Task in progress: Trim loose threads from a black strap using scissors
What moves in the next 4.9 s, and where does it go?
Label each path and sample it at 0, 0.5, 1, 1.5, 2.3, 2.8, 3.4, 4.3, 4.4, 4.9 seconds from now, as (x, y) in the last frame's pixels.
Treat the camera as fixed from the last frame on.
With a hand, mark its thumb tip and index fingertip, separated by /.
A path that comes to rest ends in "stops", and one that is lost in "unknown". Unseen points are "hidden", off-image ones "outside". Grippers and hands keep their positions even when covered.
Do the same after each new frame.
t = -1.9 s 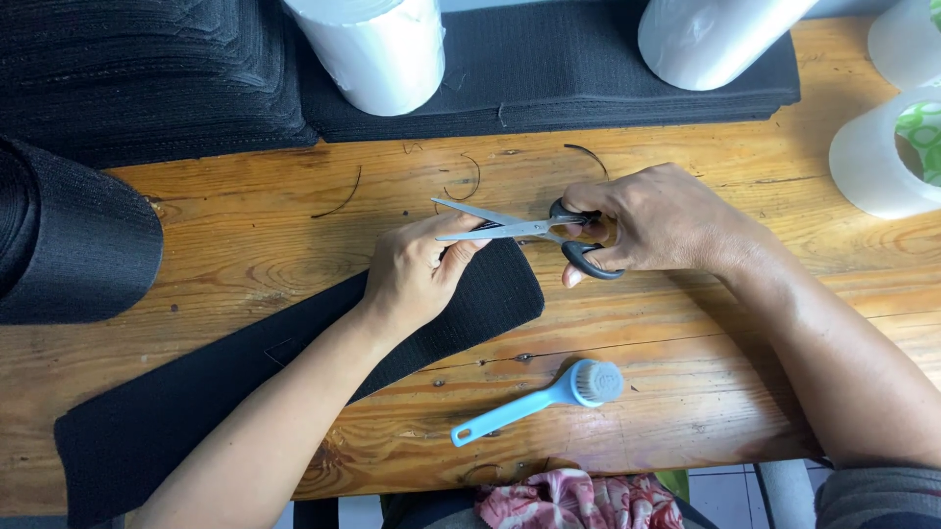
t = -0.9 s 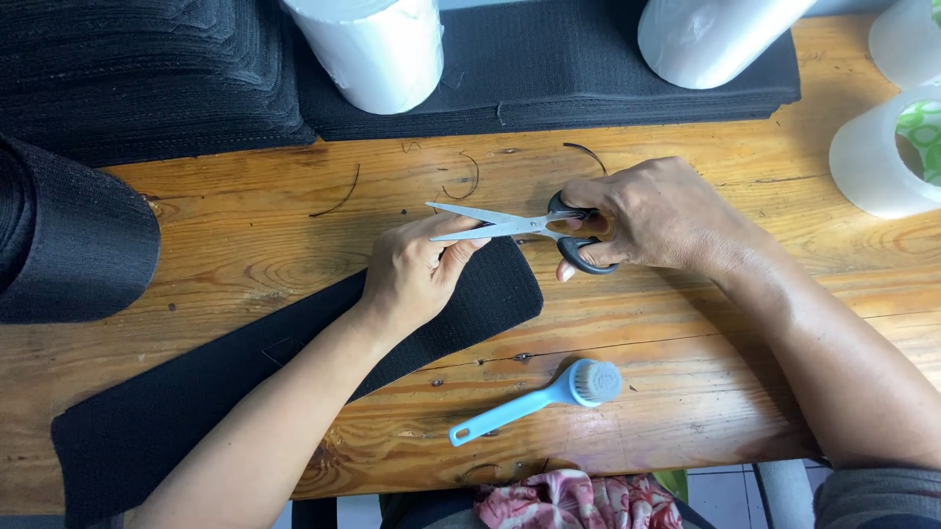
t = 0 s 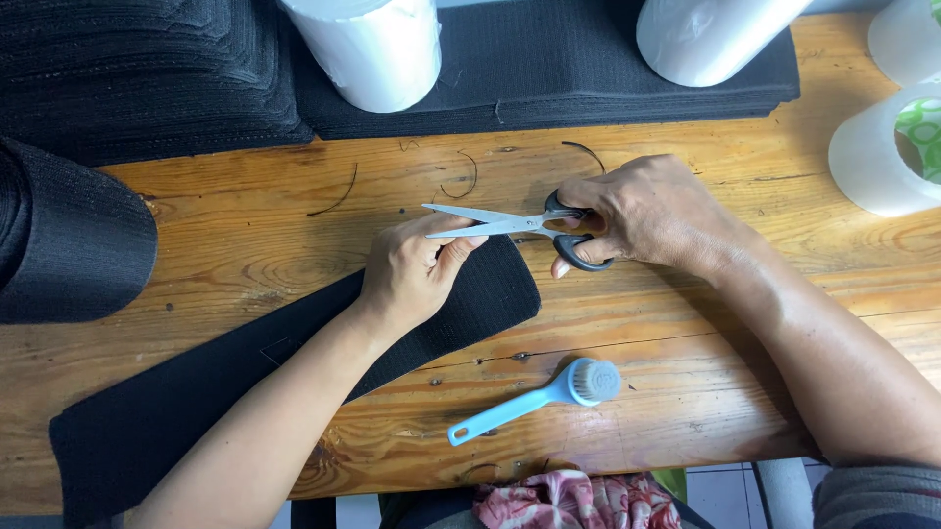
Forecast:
right hand: (562, 267)/(578, 219) (563, 264)/(578, 219) (562, 247)/(583, 215) (566, 265)/(580, 214) (570, 267)/(582, 220) (568, 260)/(584, 217) (569, 256)/(584, 212) (570, 249)/(582, 208) (570, 251)/(582, 208) (560, 250)/(580, 210)

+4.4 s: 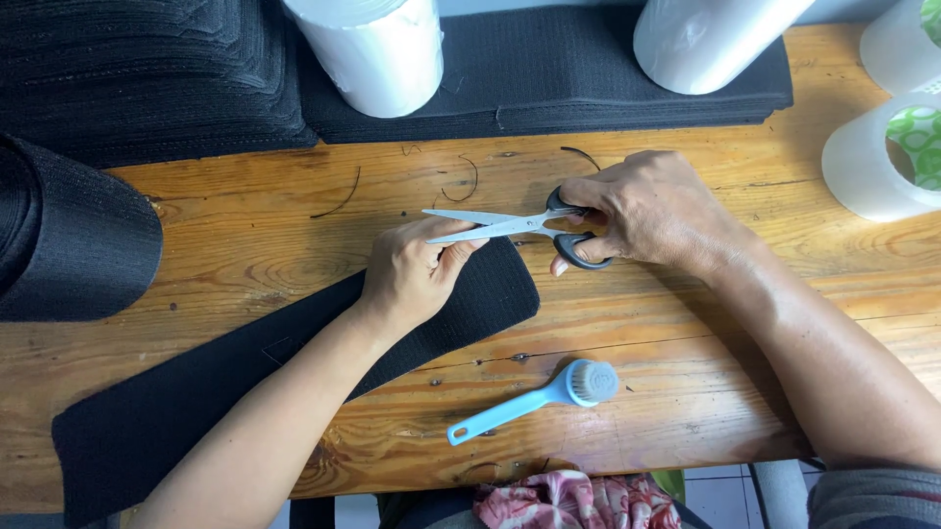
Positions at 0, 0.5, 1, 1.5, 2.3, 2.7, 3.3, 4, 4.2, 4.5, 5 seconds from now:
black strap: (269, 360) (268, 358) (267, 360) (268, 359) (269, 358) (266, 360) (356, 379) (359, 374) (361, 372) (369, 373) (372, 373)
black-handled scissors: (528, 223) (527, 223) (527, 221) (524, 221) (548, 181) (513, 221) (534, 191) (537, 193) (537, 193) (538, 195) (548, 191)
left hand: (478, 232)/(479, 228) (479, 233)/(481, 230) (483, 230)/(480, 228) (484, 232)/(484, 231) (465, 220)/(464, 230) (439, 199)/(444, 199) (434, 177)/(438, 207) (444, 178)/(440, 213) (442, 177)/(444, 201) (473, 214)/(455, 212) (441, 220)/(432, 215)
right hand: (569, 254)/(581, 212) (559, 252)/(579, 213) (561, 253)/(580, 211) (556, 244)/(580, 208) (538, 243)/(554, 231) (501, 276)/(517, 271) (502, 241)/(523, 249) (504, 242)/(525, 246) (505, 243)/(527, 244) (506, 241)/(530, 243) (506, 239)/(524, 235)

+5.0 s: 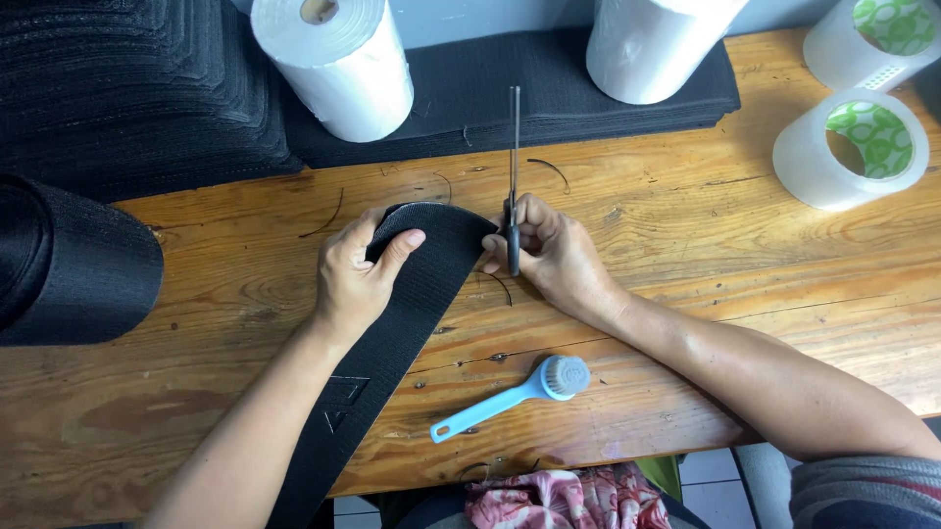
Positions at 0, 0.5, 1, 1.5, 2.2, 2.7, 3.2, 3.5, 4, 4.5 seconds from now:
black strap: (357, 375) (356, 373) (343, 361) stops
black-handled scissors: (513, 198) (509, 201) (491, 229) (486, 235) (481, 237) (481, 237) (481, 238) stops
left hand: (415, 230)/(407, 226) (400, 221)/(396, 212) (362, 207)/(356, 204) (370, 212)/(366, 202) stops
right hand: (477, 244)/(494, 240) (480, 247)/(492, 244) (484, 275)/(502, 270) (481, 278)/(495, 278) (475, 280)/(491, 282) (477, 281)/(492, 285) (476, 280)/(493, 290) (477, 282)/(494, 296) stops

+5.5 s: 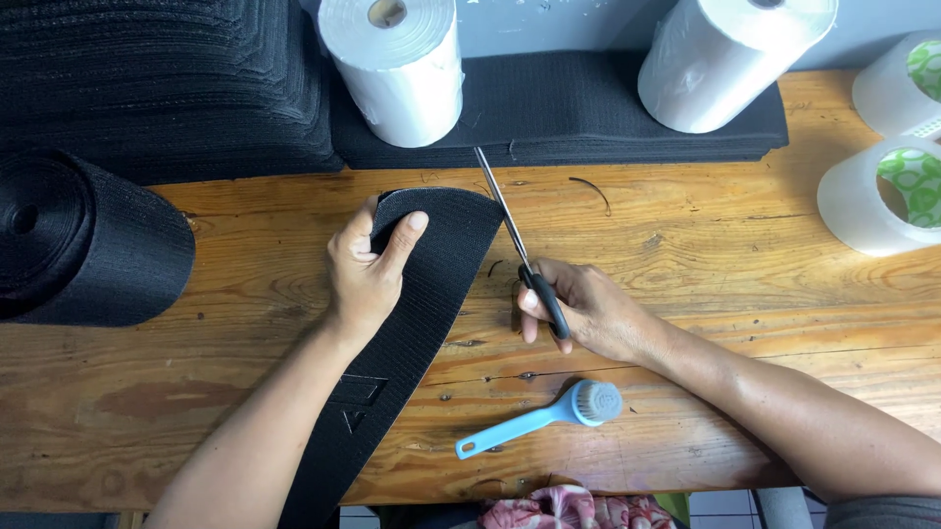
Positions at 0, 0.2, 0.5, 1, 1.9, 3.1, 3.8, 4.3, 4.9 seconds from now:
black strap: (376, 369) (375, 369) (374, 369) (376, 369) (379, 353) (384, 339) (372, 358) stops

